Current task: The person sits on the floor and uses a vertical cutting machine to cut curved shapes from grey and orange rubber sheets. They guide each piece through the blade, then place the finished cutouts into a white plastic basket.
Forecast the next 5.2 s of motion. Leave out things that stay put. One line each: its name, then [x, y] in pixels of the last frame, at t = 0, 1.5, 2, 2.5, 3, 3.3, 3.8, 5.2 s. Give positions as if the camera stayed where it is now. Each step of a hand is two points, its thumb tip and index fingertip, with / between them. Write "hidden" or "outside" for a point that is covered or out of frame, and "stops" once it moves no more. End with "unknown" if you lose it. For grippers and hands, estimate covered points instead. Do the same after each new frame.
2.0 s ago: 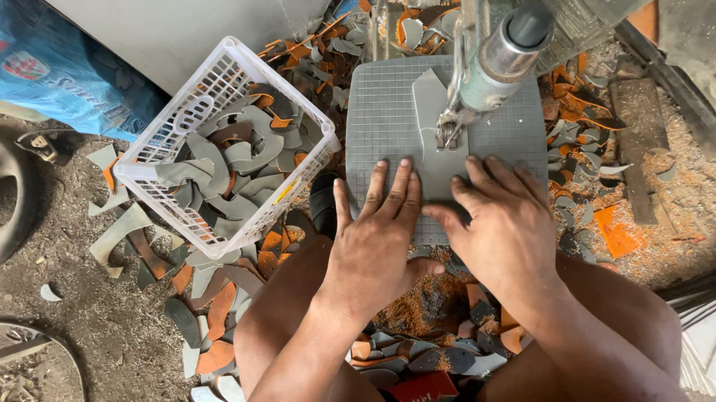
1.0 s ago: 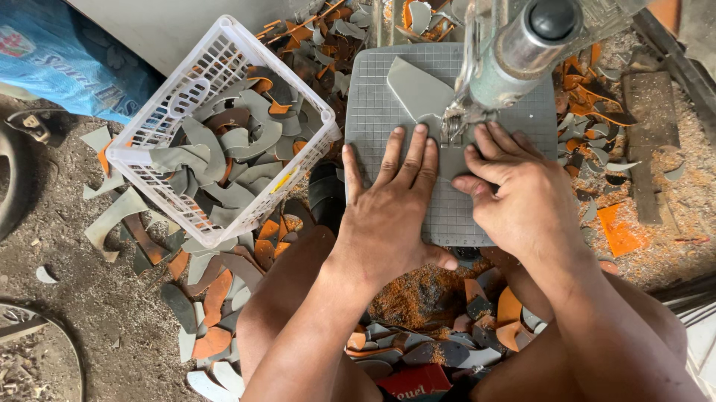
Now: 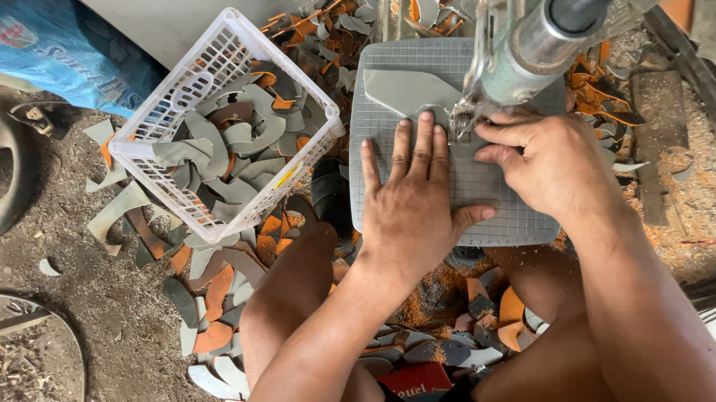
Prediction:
grey rubber sheet: [431, 94] [432, 69] [204, 124] hidden hidden hidden hidden hidden
black rubber sheet with orange underside: hidden hidden hidden [377, 293] [399, 269] [430, 269] [457, 180] [468, 153]
left hand: [494, 212]/[433, 127] [415, 110]/[395, 62] [238, 123]/[196, 110] [333, 148]/[300, 132] [338, 142]/[308, 123] [343, 149]/[328, 125] [418, 207]/[413, 162] [442, 178]/[420, 132]
right hand: [492, 150]/[476, 136] [514, 112]/[508, 112] [514, 187]/[513, 184] [374, 303]/[380, 292] [424, 268]/[417, 259] [476, 274]/[456, 245] [496, 217]/[490, 175] [525, 160]/[509, 151]

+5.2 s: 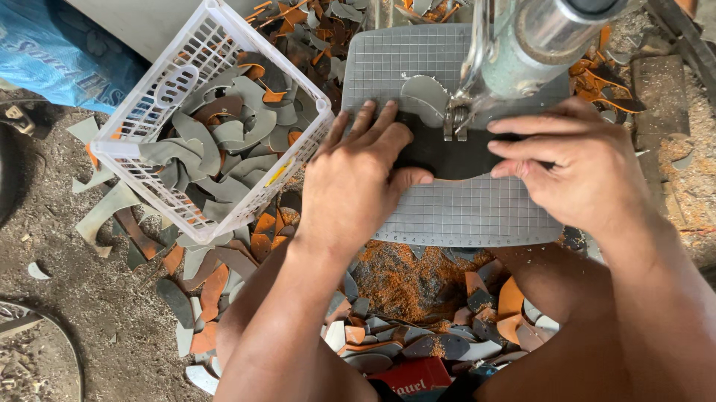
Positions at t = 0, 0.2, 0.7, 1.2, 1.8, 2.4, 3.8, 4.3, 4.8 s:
black rubber sheet with orange underside: [453, 154] [458, 153] [462, 146] [464, 139] [440, 155] [446, 154] [446, 119] [442, 109] [444, 104]
left hand: [426, 181]/[403, 134] [436, 181]/[411, 136] [454, 174]/[419, 146] [464, 170]/[419, 145] [440, 240]/[391, 186] [475, 247]/[423, 193] [514, 217]/[485, 173] [444, 204]/[442, 167] [416, 154]/[427, 109]
right hand: [512, 160]/[495, 151] [518, 148]/[503, 140] [509, 117]/[515, 100] [502, 99]/[510, 88] [459, 182]/[482, 152] [478, 160]/[485, 135] [494, 112]/[487, 110] [463, 169]/[484, 140] [466, 182]/[483, 157]

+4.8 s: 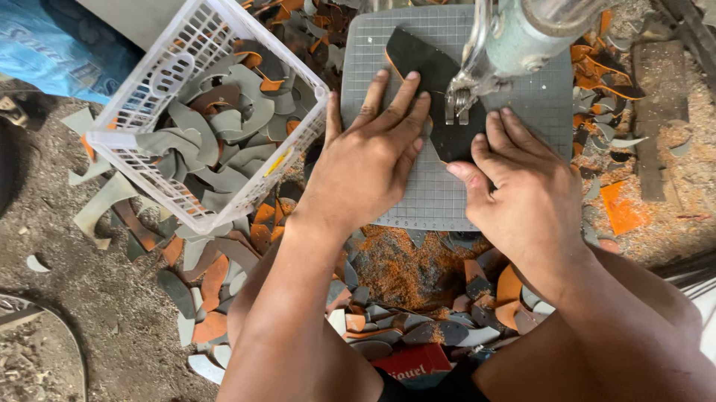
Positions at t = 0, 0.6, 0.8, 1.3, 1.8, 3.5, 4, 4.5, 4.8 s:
black rubber sheet with orange underside: [439, 87] [432, 77] [431, 72] [427, 65] [421, 60] hidden hidden [214, 82] [214, 82]
black rubber sheet with orange underside: hidden hidden hidden hidden hidden hidden [400, 274] [477, 190] [454, 178]
left hand: [411, 138]/[422, 92] [428, 143]/[414, 88] [427, 142]/[413, 87] [427, 133]/[409, 81] [428, 128]/[401, 78] unknown
right hand: [461, 166]/[478, 141] [474, 145]/[477, 119] [476, 141]/[478, 115] [477, 130]/[481, 106] [481, 115]/[480, 98] [412, 300]/[410, 296] [409, 269]/[388, 247] [505, 231]/[502, 179] [508, 235]/[505, 189]

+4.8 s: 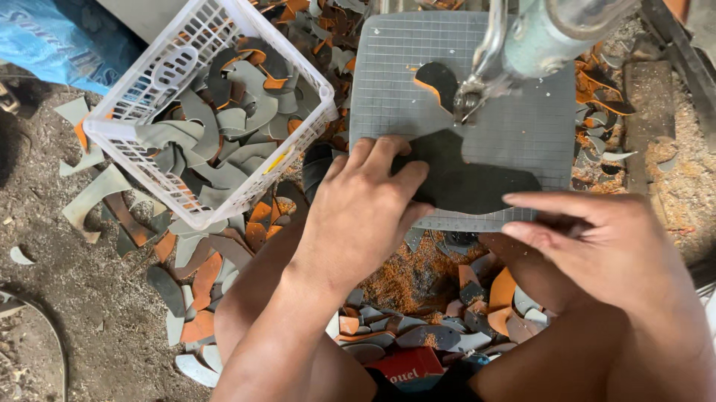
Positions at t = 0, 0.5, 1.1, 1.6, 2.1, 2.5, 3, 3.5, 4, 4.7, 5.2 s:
black rubber sheet with orange underside: [461, 181] [456, 159] [457, 150] [460, 146] [469, 136] [467, 133] [471, 130] [456, 139] [453, 135] [451, 123] [458, 113]
left hand: [427, 214]/[420, 172] [417, 186]/[414, 131] [420, 168]/[419, 113] [425, 168]/[418, 115] [439, 168]/[417, 123] [450, 168]/[421, 132] [469, 165]/[428, 131] [439, 221]/[413, 170] [488, 219]/[443, 175] [559, 228]/[465, 168] [534, 240]/[477, 175]
right hand: [511, 239]/[509, 195] [499, 189]/[496, 169] [490, 178]/[496, 156] [500, 159]/[503, 145] [524, 125]/[512, 118] [513, 109]/[524, 83] [523, 65]/[536, 49] [478, 176]/[492, 145] [486, 154]/[493, 127] [497, 133]/[492, 119] [498, 119]/[495, 95]

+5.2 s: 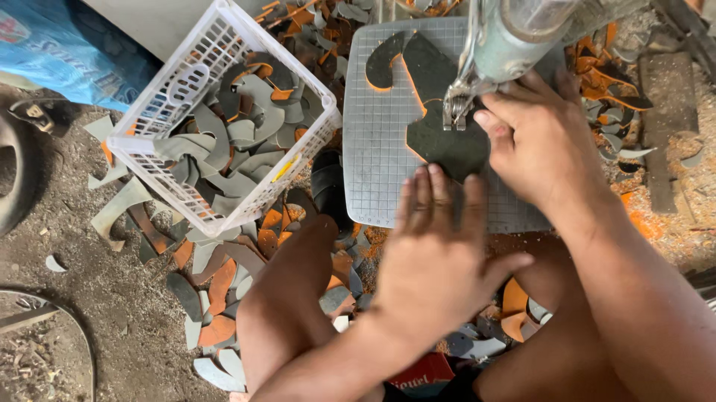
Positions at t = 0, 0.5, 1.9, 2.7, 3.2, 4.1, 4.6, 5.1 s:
black rubber sheet with orange underside: [442, 117] [443, 122] [435, 90] [426, 75] [422, 67] [228, 122] hidden hidden
left hand: [521, 241]/[461, 178] [404, 128]/[410, 85] [429, 151]/[403, 107] [438, 145]/[396, 96] [433, 139]/[394, 87] [242, 115]/[224, 103] unknown
right hand: [484, 121]/[480, 97] [444, 189]/[472, 163] [477, 149]/[492, 137] [488, 126]/[490, 106] [481, 118]/[489, 97] [505, 214]/[499, 199] [432, 319]/[433, 311] [436, 297]/[434, 275]

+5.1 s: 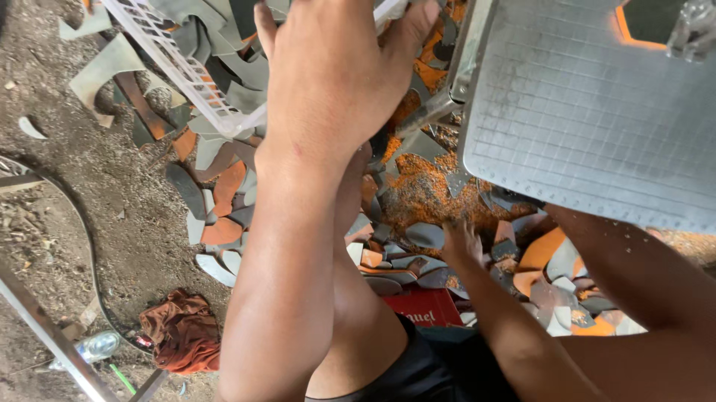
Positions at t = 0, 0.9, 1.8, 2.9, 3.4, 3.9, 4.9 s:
grey rubber sheet: hidden outside [640, 94] [596, 127] [594, 93] [601, 81] [623, 69]
left hand: [426, 11]/outside outside [557, 147]/[577, 86] [529, 184]/[547, 91] [531, 125]/[552, 34] [536, 101]/[564, 11] [573, 112]/[555, 40]
right hand: [446, 247]/[449, 225] [685, 223]/[680, 179] [672, 137]/[696, 72] [666, 170]/[680, 131] [629, 144]/[649, 111] [629, 128]/[658, 98] [684, 62]/outside

